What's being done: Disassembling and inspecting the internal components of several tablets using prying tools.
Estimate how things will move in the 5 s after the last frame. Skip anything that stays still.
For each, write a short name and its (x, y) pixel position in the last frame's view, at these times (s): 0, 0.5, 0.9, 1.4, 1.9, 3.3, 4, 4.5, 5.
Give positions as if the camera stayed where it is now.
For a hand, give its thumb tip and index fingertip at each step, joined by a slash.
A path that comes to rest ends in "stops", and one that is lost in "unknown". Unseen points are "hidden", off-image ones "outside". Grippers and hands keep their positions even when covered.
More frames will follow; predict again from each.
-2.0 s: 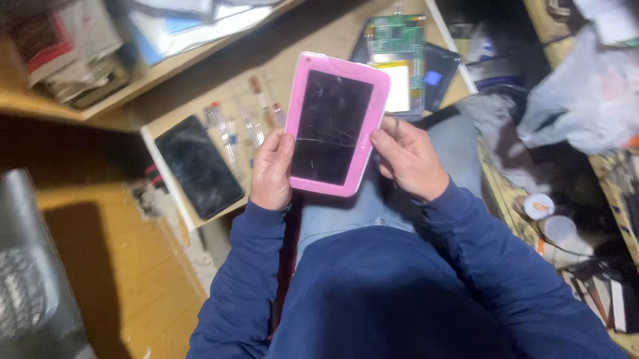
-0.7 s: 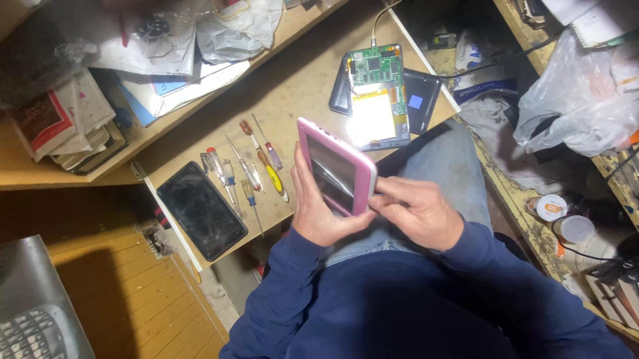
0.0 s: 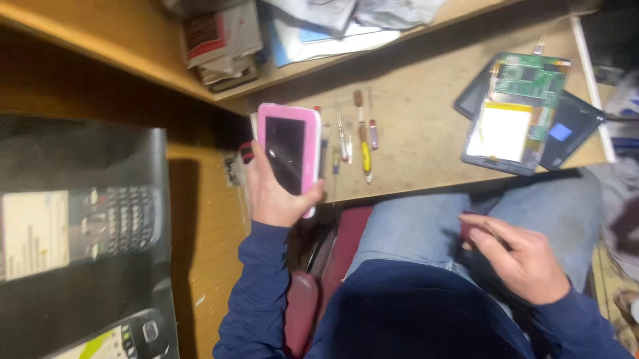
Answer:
opened black tablet with green circuit board: (516, 113) (516, 113) (516, 113) (516, 113) (519, 108) (449, 124) (461, 136) (484, 128) (470, 131)
silver battery with yellow tape: (501, 132) (501, 132) (501, 132) (501, 132) (504, 120) (422, 134) (430, 145) (467, 132) hidden
black tablet back cover with blue sticker: (555, 122) (555, 122) (555, 122) (555, 122) (555, 122) (534, 110) (556, 83) stops
thin metal prying tool: (496, 235) (502, 236) (523, 220) (605, 173) (555, 126) (535, 151) (560, 122) (574, 95) (575, 100)
left hand: (320, 184)/(251, 142) (309, 164)/(246, 151) (345, 166)/(327, 127) (385, 159)/(375, 128) (497, 143)/(474, 127) (423, 101)/(425, 105) (438, 114)/(440, 115) (497, 163)/(491, 99) (451, 137)/(481, 142)
right hand: (475, 236)/(462, 221) (481, 234)/(468, 218) (503, 215)/(486, 213) (578, 179)/(576, 164) (538, 139)/(542, 143) (527, 157)/(535, 145) (539, 135)/(523, 122) (536, 111)/(528, 93) (545, 109)/(531, 99)

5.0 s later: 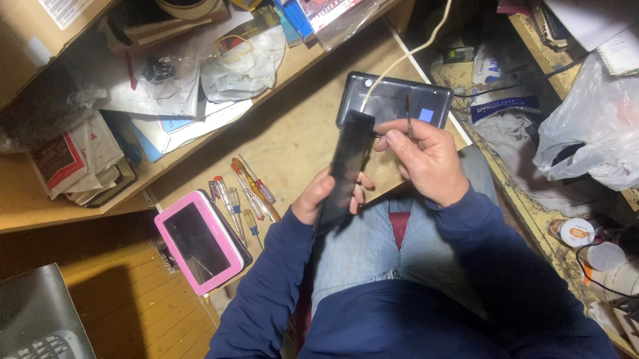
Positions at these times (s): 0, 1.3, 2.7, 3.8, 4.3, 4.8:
opened black tablet with green circuit board: (345, 168) (353, 151) (364, 155) (347, 149) (329, 152) (338, 151)
silver battery with yellow tape: hidden (332, 171) (315, 131) stops
thin metal prying tool: (409, 120) (394, 125) (396, 124) (381, 136) (386, 125) (390, 120)
left hand: (332, 178)/(364, 168) (354, 190)/(321, 143) (331, 176)/(332, 169) (376, 183)/(342, 139) (314, 170)/(321, 157) (366, 181)/(317, 121)
right hand: (391, 134)/(380, 127) (373, 133)/(361, 135) (384, 136)/(375, 145) (369, 157)/(363, 142) (370, 136)/(367, 122) (368, 141)/(368, 133)

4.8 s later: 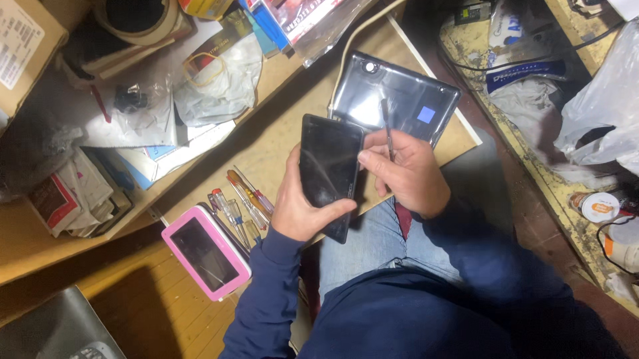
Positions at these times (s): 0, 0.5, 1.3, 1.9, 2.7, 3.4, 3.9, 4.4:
opened black tablet with green circuit board: (330, 175) (329, 171) (341, 159) (339, 163) stops
thin metal prying tool: (387, 130) (389, 134) (453, 150) (390, 158) (385, 155) stops
left hand: (362, 205)/(307, 137) (352, 192)/(299, 140) (360, 192)/(303, 138) (354, 197)/(302, 141) stops
right hand: (364, 156)/(364, 144) (370, 156)/(368, 143) (466, 109)/(430, 131) (399, 162)/(394, 155) (401, 162)/(396, 154) (402, 162)/(394, 154) (401, 162)/(395, 154) (394, 162)/(394, 158)

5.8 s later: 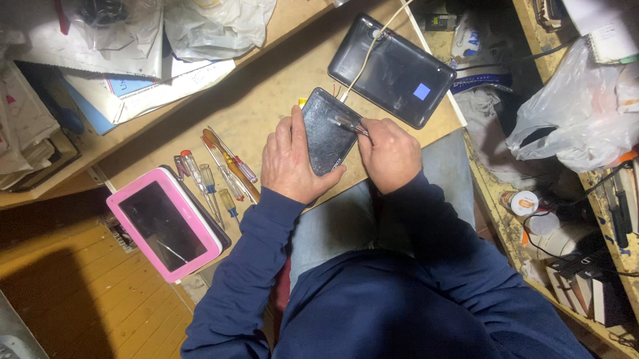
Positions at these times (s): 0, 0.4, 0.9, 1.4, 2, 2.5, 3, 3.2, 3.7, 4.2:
opened black tablet with green circuit board: (327, 133) (325, 133) (324, 134) (324, 135) (325, 136) (323, 146) stops
thin metal prying tool: (351, 127) (359, 120) (359, 120) (359, 120) (376, 111) (382, 97) (385, 98) stops
left hand: (343, 170)/(296, 106) (344, 169)/(292, 108) (345, 169)/(292, 111) (347, 170)/(292, 111) (344, 170)/(291, 110) (292, 140)/(298, 114) (292, 137)/(296, 114) (291, 135)/(297, 115) (303, 139)/(300, 116) (299, 129)/(299, 115)
right hand: (359, 129)/(361, 124) (358, 127)/(363, 118) (357, 127)/(362, 119) (352, 127)/(357, 120) (361, 121)/(361, 129) (371, 110)/(365, 119) (373, 110)/(366, 118) (373, 110)/(366, 117) (370, 120)/(365, 118) (370, 123)/(364, 117)

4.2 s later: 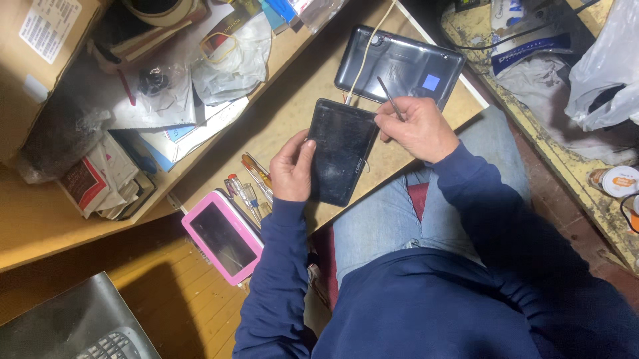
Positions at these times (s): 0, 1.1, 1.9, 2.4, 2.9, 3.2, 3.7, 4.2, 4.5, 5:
opened black tablet with green circuit board: (340, 152) (343, 144) (345, 142) (348, 146) (339, 154) (326, 158) (311, 155) (313, 156) (310, 159) (306, 166)
white charging cable: (364, 60) (364, 60) (364, 60) (364, 60) (364, 60) (371, 50) (378, 44) (362, 48) stops
thin metal prying tool: (390, 99) (387, 97) (392, 96) (390, 124) (399, 122) (385, 121) (362, 118) (357, 129) (355, 135) (360, 134)
left hand: (312, 141)/(311, 129) (367, 171)/(305, 122) (363, 174)/(306, 119) (370, 181)/(318, 123) (328, 166)/(344, 133) (304, 163)/(352, 146) (274, 151)/(338, 141) (281, 153)/(337, 142) (280, 154)/(335, 144) (277, 154)/(332, 148)
right hand: (378, 124)/(372, 119) (382, 115)/(373, 116) (384, 113)/(375, 115) (378, 138)/(368, 134) (381, 130)/(375, 114) (373, 101)/(355, 92) (358, 114)/(346, 107) (353, 134)/(351, 116) (358, 136)/(350, 121) (353, 130)/(348, 120)

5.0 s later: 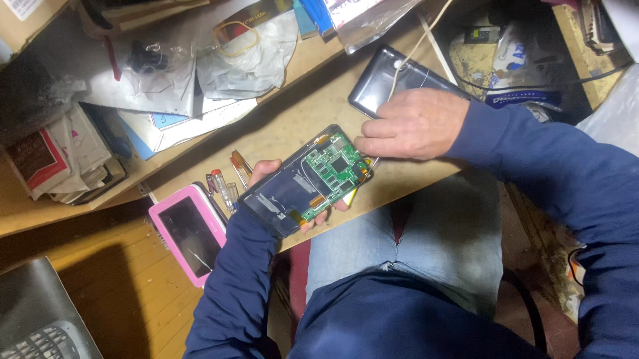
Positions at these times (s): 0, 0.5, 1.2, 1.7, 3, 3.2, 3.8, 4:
opened black tablet with green circuit board: (307, 182) (311, 176) (306, 183) (299, 184) (289, 183) (295, 185) (331, 175) (335, 166)
silver battery with yellow tape: (349, 197) (349, 197) (349, 197) (341, 186) (345, 194) (367, 203) (349, 281) (321, 257)
white charging cable: (398, 72) (396, 61) (483, 36) (479, 56) hidden hidden hidden hidden
thin metal prying tool: (373, 163) (372, 164) (455, 103) hidden hidden hidden hidden hidden
left hand: (278, 163)/(338, 167) (281, 156)/(343, 163) (280, 189)/(326, 172) (270, 185)/(319, 170) (250, 181)/(307, 154) (257, 187)/(311, 154) (299, 171)/(339, 157) (305, 168)/(333, 157)
right hand: (369, 159)/(363, 144) (369, 156)/(370, 144) (472, 101)/(457, 74) (334, 191)/(355, 154) (360, 177)/(347, 166) (378, 170)/(367, 162) (386, 214)/(368, 210) (350, 213)/(344, 199)

